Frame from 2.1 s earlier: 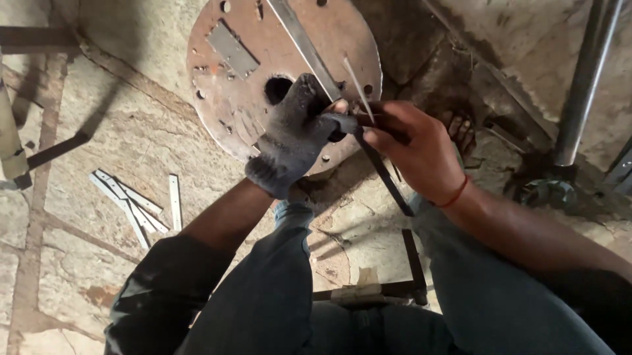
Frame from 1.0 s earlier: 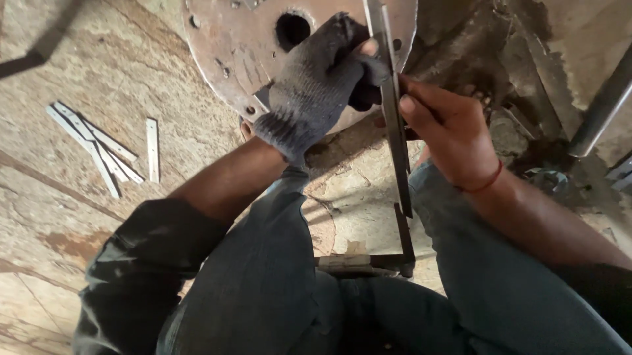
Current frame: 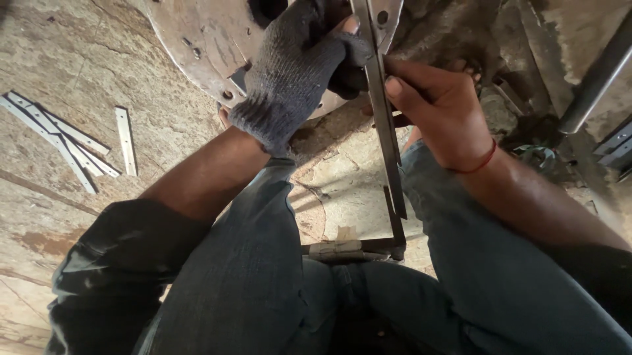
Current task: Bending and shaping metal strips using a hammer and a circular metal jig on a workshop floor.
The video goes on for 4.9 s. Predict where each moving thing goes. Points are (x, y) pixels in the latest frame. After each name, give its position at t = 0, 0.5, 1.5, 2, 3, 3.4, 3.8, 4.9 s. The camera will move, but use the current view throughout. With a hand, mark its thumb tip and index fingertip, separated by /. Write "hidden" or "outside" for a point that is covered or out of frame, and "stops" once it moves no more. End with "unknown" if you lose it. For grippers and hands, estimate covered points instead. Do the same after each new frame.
long square metal bar: (376, 79) (377, 70) (367, 71) (370, 76) (351, 44) (152, 104) (188, 131) (212, 107)
flat metal strip with holes: (386, 84) (379, 73) (376, 73) (384, 77) (417, 29) hidden hidden outside
hammer with steel pipe handle: (600, 77) (600, 77) (600, 77) (600, 77) (600, 77) (600, 77) (600, 77) outside
left hand: (349, 25)/(347, 31) (358, 34)/(357, 34) (354, 46)/(353, 48) (364, 45)/(356, 42) (336, 62)/(330, 35) (134, 90)/(113, 96) (172, 139)/(162, 127) (548, 23)/(532, 61)
right hand: (394, 87)/(380, 64) (390, 94)/(384, 63) (387, 88)/(383, 67) (396, 91)/(392, 70) (422, 85)/(428, 58) outside outside outside/(588, 13)

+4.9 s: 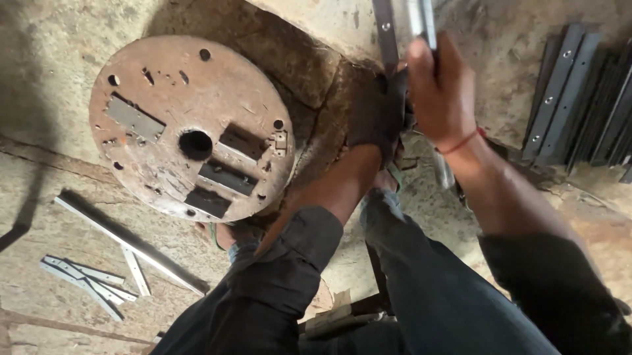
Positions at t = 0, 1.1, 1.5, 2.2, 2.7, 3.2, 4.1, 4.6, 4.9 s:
long square metal bar: (130, 245) (130, 245) (130, 245) (130, 245) (130, 245) (130, 245) (130, 245) (130, 245) (102, 234)
flat metal strip with holes: (389, 41) (381, 37) (378, 17) (379, 23) (382, 29) (378, 43) (387, 38) (367, 61) (338, 74)
hammer with steel pipe handle: (427, 54) (428, 54) (419, 58) (429, 58) (434, 36) (462, 31) (388, 81) stops
left hand: (405, 67)/(409, 94) (390, 70)/(400, 89) (390, 47)/(400, 65) (387, 50)/(401, 67) (385, 60)/(398, 79) (382, 74)/(394, 95) (402, 106)/(405, 114) (199, 190)/(188, 170) (124, 218)/(93, 232)
right hand: (420, 43)/(420, 61) (422, 38)/(419, 62) (416, 65)/(411, 85) (428, 52)/(420, 76) (426, 18)/(418, 44) (446, 13)/(437, 39) (390, 49)/(403, 30) (372, 91)/(354, 57) (356, 94)/(333, 79)

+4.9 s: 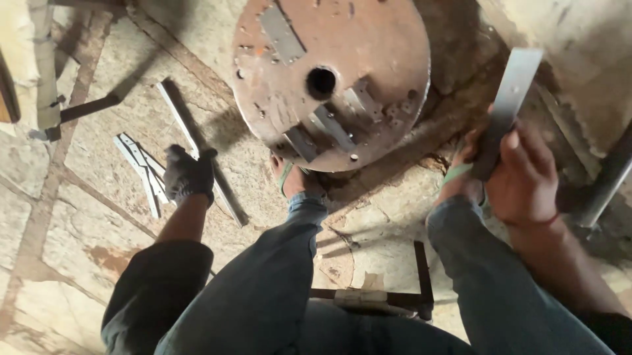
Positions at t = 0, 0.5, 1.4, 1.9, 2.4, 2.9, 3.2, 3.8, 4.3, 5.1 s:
long square metal bar: (200, 154) (227, 150) (428, 112) (429, 124) (431, 125) (420, 118) (417, 119) (426, 132) (435, 138) (428, 142)
flat metal strip with holes: (506, 110) (485, 124) (427, 135) (428, 133) (432, 135) (447, 116) (436, 123) (429, 144) (440, 147) (432, 150)
left hand: (217, 149)/(188, 148) (249, 171)/(231, 164) (421, 123)/(416, 118) (421, 121)/(415, 117) (425, 124)/(413, 120) (415, 124)/(407, 119) (416, 127)/(407, 124) (422, 133)/(411, 129) (430, 130)/(421, 129) (420, 130)/(411, 137)
right hand: (516, 136)/(494, 113) (488, 145)/(477, 126) (436, 163)/(437, 137) (436, 162)/(436, 138) (440, 161)/(441, 141) (450, 147)/(447, 129) (442, 150)/(442, 126) (432, 166)/(424, 149) (438, 166)/(427, 152) (430, 173)/(418, 162)

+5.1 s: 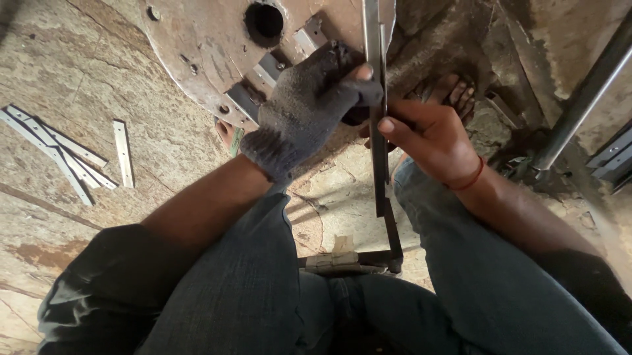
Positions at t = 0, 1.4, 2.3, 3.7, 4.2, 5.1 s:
long square metal bar: (375, 89) (376, 94) (391, 87) (380, 92) stops
flat metal strip with holes: (385, 101) (385, 100) (387, 105) (510, 22) (510, 22) (526, 2)
hammer with steel pipe handle: (590, 97) (590, 97) (590, 97) outside outside outside
left hand: (366, 76)/(360, 86) (371, 80)/(367, 86) (372, 88)/(371, 92) (174, 116)/(157, 120) (459, 77)/(431, 72) (514, 24)/(510, 38)
right hand: (384, 125)/(372, 115) (385, 125)/(374, 117) (385, 133)/(379, 116) (597, 41)/(612, 50) outside/(622, 57) (606, 77)/(592, 88)

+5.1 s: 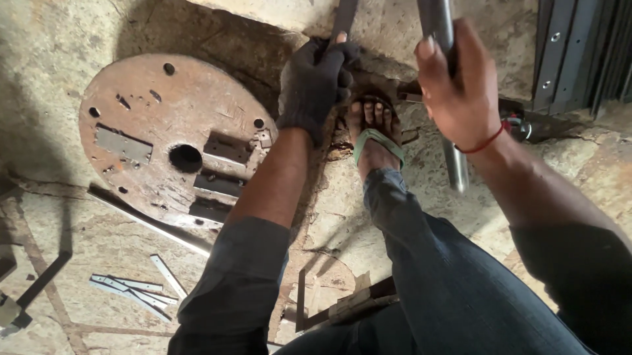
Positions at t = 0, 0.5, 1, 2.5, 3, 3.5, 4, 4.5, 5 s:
flat metal strip with holes: (345, 20) (349, 24) (348, 28) (336, 37) (340, 21) (336, 17) (337, 22) stops
hammer with steel pipe handle: (441, 59) (414, 72) (435, 60) (402, 74) (478, 34) (449, 50) (423, 56) (406, 77) (419, 63)
left hand: (344, 43)/(352, 50) (349, 39)/(355, 56) (345, 45)/(352, 64) (338, 50)/(341, 65) (331, 47)/(338, 59) (330, 39)/(341, 56) (330, 39)/(343, 56) (332, 36)/(343, 55) (336, 41)/(344, 57)
right hand: (424, 50)/(429, 58) (398, 66)/(410, 72) (413, 41)/(423, 51) (386, 75)/(399, 83) (455, 35)/(473, 38) (434, 50)/(439, 61) (402, 43)/(409, 60) (391, 81)/(403, 85) (396, 57)/(407, 71)

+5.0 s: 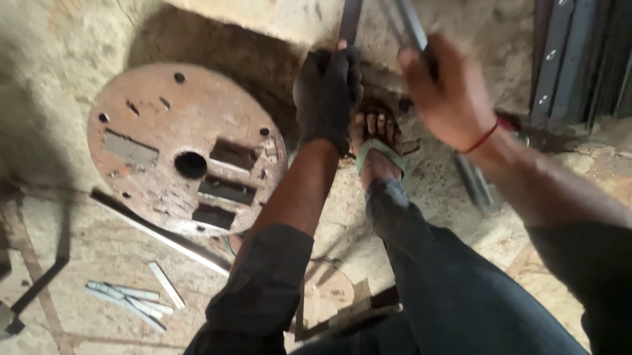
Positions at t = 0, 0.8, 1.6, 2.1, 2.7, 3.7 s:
long square metal bar: (163, 235) (163, 235) (163, 235) (163, 235) (163, 235) (89, 300)
flat metal strip with holes: (350, 24) (353, 28) (348, 33) (343, 39) (341, 39) hidden
hammer with steel pipe handle: (427, 64) (454, 77) (484, 56) (475, 19) (453, 50) (453, 50)
left hand: (344, 42)/(353, 58) (346, 46)/(354, 63) (344, 60)/(355, 73) (332, 82)/(343, 81) (333, 90)/(356, 102) (149, 288)/(151, 284)
right hand: (406, 59)/(417, 73) outside/(420, 23) outside/(470, 11) outside (347, 65)/(343, 56) (350, 105)/(354, 93)

